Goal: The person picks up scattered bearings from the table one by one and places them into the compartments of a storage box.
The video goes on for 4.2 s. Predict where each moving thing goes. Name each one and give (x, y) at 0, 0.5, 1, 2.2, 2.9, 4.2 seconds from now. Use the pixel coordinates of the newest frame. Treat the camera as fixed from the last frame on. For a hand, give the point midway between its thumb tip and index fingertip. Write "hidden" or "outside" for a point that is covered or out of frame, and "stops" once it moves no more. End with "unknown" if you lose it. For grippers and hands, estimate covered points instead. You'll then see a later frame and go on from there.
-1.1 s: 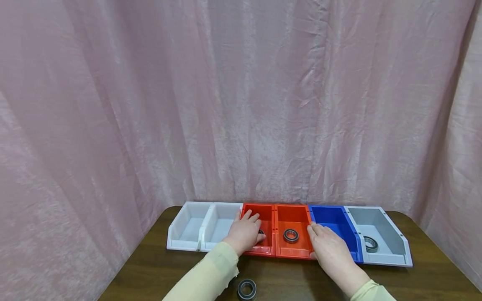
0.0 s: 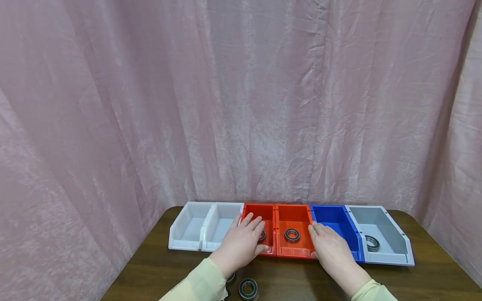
left hand: (264, 235) (263, 244) (264, 259) (262, 279) (259, 286) (249, 291)

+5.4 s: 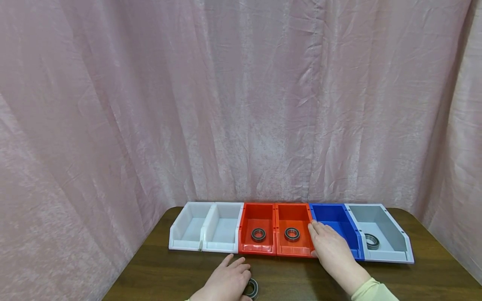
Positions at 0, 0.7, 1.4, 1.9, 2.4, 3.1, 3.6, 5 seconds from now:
metal ball bearing: (249, 288) (251, 279) (248, 259) (243, 248) (237, 237) (231, 231) (230, 228) (227, 225)
left hand: (248, 290) (250, 281) (247, 260) (241, 248) (236, 239) (230, 232) (228, 226) (225, 224)

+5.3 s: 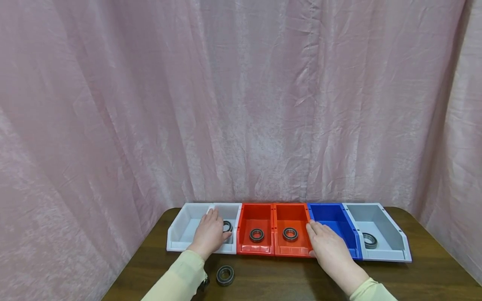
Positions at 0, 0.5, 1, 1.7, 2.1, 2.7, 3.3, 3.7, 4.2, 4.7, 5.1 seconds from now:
left hand: (224, 225) (224, 226) (225, 226) (225, 227) (225, 230) (225, 232) (226, 235) (226, 237) (226, 237) (227, 231) (226, 224)

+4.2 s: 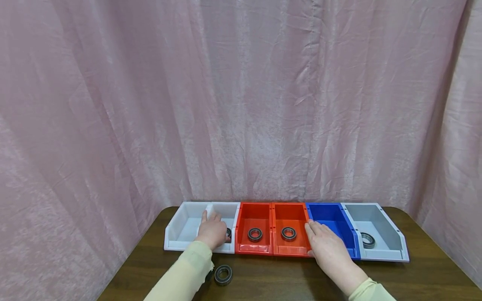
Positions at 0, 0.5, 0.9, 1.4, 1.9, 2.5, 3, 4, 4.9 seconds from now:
left hand: (225, 237) (225, 230) (224, 224) (224, 220) (223, 223) (225, 230) (227, 240) (229, 258) (227, 266)

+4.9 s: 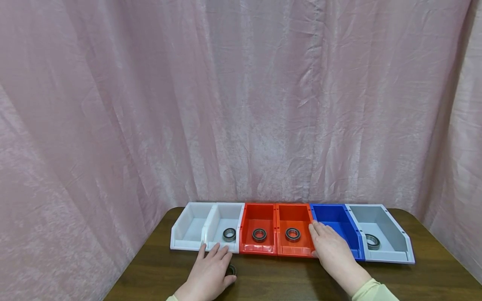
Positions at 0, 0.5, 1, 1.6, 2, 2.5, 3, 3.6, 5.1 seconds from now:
metal ball bearing: (228, 273) (228, 273) (228, 273) (228, 275) (228, 276) (228, 276) (229, 277) (229, 276) (219, 256)
left hand: (232, 265) (229, 271) (228, 273) (229, 277) (229, 277) (229, 277) (229, 279) (228, 277) (218, 256)

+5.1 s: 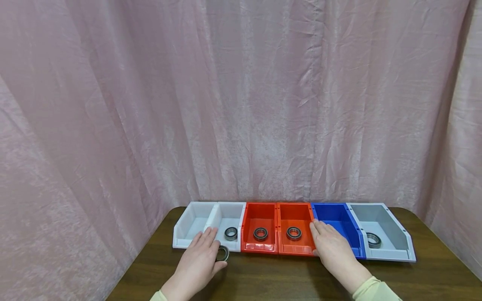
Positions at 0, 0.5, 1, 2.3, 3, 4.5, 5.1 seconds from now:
metal ball bearing: (221, 254) (216, 247) (214, 240) (205, 222) (200, 212) (198, 215) (200, 220)
left hand: (220, 254) (215, 250) (212, 242) (203, 222) (199, 213) (197, 216) (198, 219)

